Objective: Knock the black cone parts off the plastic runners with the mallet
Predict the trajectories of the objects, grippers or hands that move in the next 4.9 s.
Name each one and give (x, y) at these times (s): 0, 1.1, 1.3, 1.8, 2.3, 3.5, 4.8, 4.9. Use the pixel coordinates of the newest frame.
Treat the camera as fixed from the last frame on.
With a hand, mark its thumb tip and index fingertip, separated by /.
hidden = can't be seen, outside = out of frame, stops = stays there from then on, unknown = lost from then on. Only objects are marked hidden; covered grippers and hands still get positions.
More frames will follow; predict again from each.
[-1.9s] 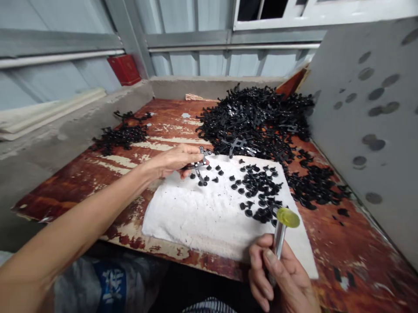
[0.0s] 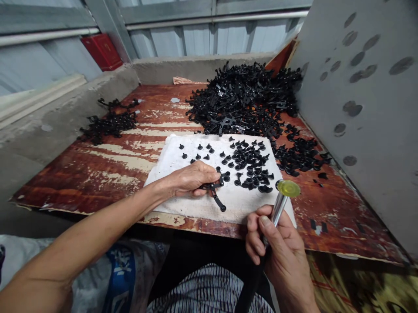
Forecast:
yellow-tipped mallet: (272, 221) (269, 197) (266, 183) (248, 183) (246, 182) (287, 205) (290, 209) (285, 204)
black plastic runner: (212, 185) (212, 185) (212, 185) (212, 185) (210, 185) (223, 183) (223, 180) (225, 178)
left hand: (230, 176)/(215, 188) (221, 179)/(213, 187) (221, 179)/(213, 186) (219, 179)/(212, 186) (218, 179)/(212, 187) (233, 177)/(224, 177) (234, 177)/(226, 174) (234, 177)/(227, 174)
right hand: (261, 216)/(259, 212) (271, 208)/(261, 178) (272, 199)/(256, 167) (272, 199)/(245, 170) (269, 198)/(245, 172) (272, 196)/(268, 200) (282, 206)/(270, 200) (282, 206)/(270, 189)

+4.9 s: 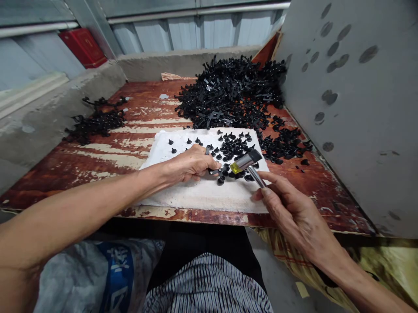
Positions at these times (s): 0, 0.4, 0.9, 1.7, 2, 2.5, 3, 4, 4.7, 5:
yellow-tipped mallet: (266, 189) (252, 175) (279, 174) (253, 184) (270, 189) (270, 200) (270, 199) (287, 184) (263, 185) (240, 198)
black plastic runner: (212, 170) (211, 172) (211, 172) (205, 177) (209, 191) (215, 195) (215, 195) (215, 196) (211, 196) (215, 224)
left hand: (221, 168)/(213, 165) (220, 168)/(210, 165) (220, 169)/(212, 167) (207, 164)/(204, 168) (217, 179)/(209, 187) (225, 186)/(215, 193) (226, 185)/(215, 193) (224, 186)/(214, 191) (222, 189)/(213, 196) (230, 207)/(220, 215)
right hand: (262, 190)/(253, 177) (263, 188)/(246, 166) (275, 188)/(260, 155) (264, 199)/(243, 176) (270, 195)/(258, 170) (270, 204)/(260, 181) (270, 205)/(260, 181) (282, 198)/(269, 162) (264, 193)/(249, 167) (232, 198)/(228, 188)

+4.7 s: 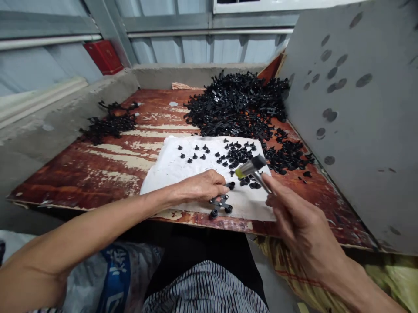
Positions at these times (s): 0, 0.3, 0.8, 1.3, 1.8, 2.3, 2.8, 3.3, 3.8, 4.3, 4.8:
yellow-tipped mallet: (269, 192) (248, 203) (237, 195) (228, 189) (227, 188) (227, 187) (225, 185) (225, 185) (225, 186) (226, 187) (215, 166)
black plastic runner: (218, 200) (223, 226) (205, 196) (176, 173) (177, 172) (175, 170) (170, 168) stops
left hand: (229, 194)/(221, 200) (238, 210)/(227, 218) (213, 185)/(206, 196) (184, 166)/(179, 170) (185, 165)/(181, 169) (185, 164)/(179, 170) (185, 166)/(174, 171) stops
right hand: (270, 199)/(256, 174) (241, 202)/(235, 192) (224, 190)/(225, 181) (219, 184)/(224, 183) (219, 184)/(224, 185) (220, 184)/(223, 184) (216, 181)/(219, 176) (218, 182)/(219, 178) (218, 182)/(218, 178) (220, 184)/(218, 178) (216, 169)/(207, 153)

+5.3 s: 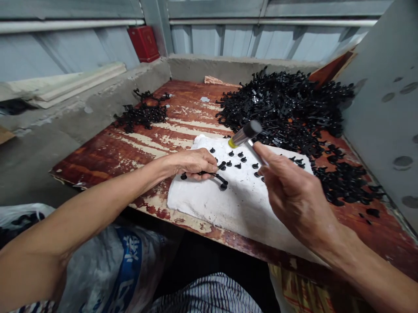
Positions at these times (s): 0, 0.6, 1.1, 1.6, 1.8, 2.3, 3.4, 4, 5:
yellow-tipped mallet: (264, 161) (260, 162) (256, 169) (271, 210) (270, 211) (270, 211) (313, 206) (308, 214) (298, 212)
black plastic runner: (205, 174) (205, 174) (205, 176) (214, 163) (212, 164) (196, 134) hidden hidden hidden
black plastic runner: hidden hidden hidden hidden hidden hidden (260, 175) (272, 201) (204, 157)
left hand: (217, 175)/(208, 177) (219, 175)/(209, 176) (217, 172)/(209, 180) (209, 168)/(211, 167) (207, 168)/(208, 167) (183, 133)/(187, 130) (262, 161)/(253, 168) (276, 192)/(256, 196) (211, 156)/(204, 155)
right hand: (265, 174)/(249, 148) (258, 174)/(242, 153) (258, 178)/(245, 157) (267, 207)/(257, 194) (267, 207)/(258, 196) (265, 205)/(254, 197) (303, 197)/(293, 201) (296, 201)/(291, 202) (281, 202)/(279, 201)

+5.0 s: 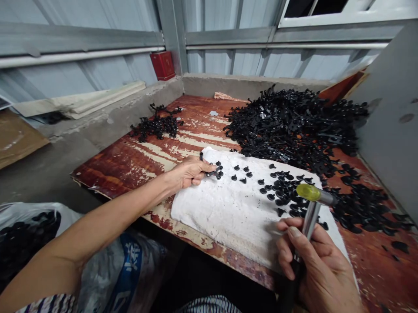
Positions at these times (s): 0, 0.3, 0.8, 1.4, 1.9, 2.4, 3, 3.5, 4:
yellow-tipped mallet: (306, 237) (305, 237) (306, 237) (305, 235) (306, 235) (305, 234) (269, 220) (240, 171) (236, 173)
right hand: (287, 224)/(285, 222) (288, 225)/(286, 222) (289, 225)/(287, 223) (288, 225)/(286, 221) (287, 225)/(286, 222) (286, 224)/(286, 221) (266, 219)/(257, 203) (252, 182)/(237, 160) (250, 184)/(235, 163)

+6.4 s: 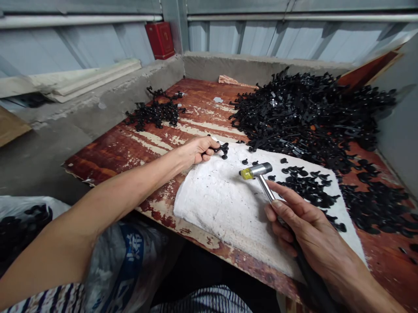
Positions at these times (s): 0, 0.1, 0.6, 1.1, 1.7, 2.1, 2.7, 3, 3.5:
yellow-tipped mallet: (274, 203) (274, 202) (263, 159) (243, 160) (250, 158) (294, 208) (291, 218) stops
black plastic runner: (217, 149) (217, 148) (218, 148) (217, 149) (217, 150) (227, 182) (231, 182) stops
left hand: (218, 147)/(216, 144) (218, 148)/(217, 144) (220, 147)/(215, 143) (219, 148)/(214, 145) (220, 145)/(217, 145) (235, 172)/(228, 178) (241, 174)/(232, 180) stops
right hand: (270, 198)/(262, 183) (270, 198)/(262, 183) (264, 170)/(251, 143) (257, 172)/(242, 148) (259, 171)/(244, 147) (291, 203)/(280, 181) (287, 215)/(276, 193) stops

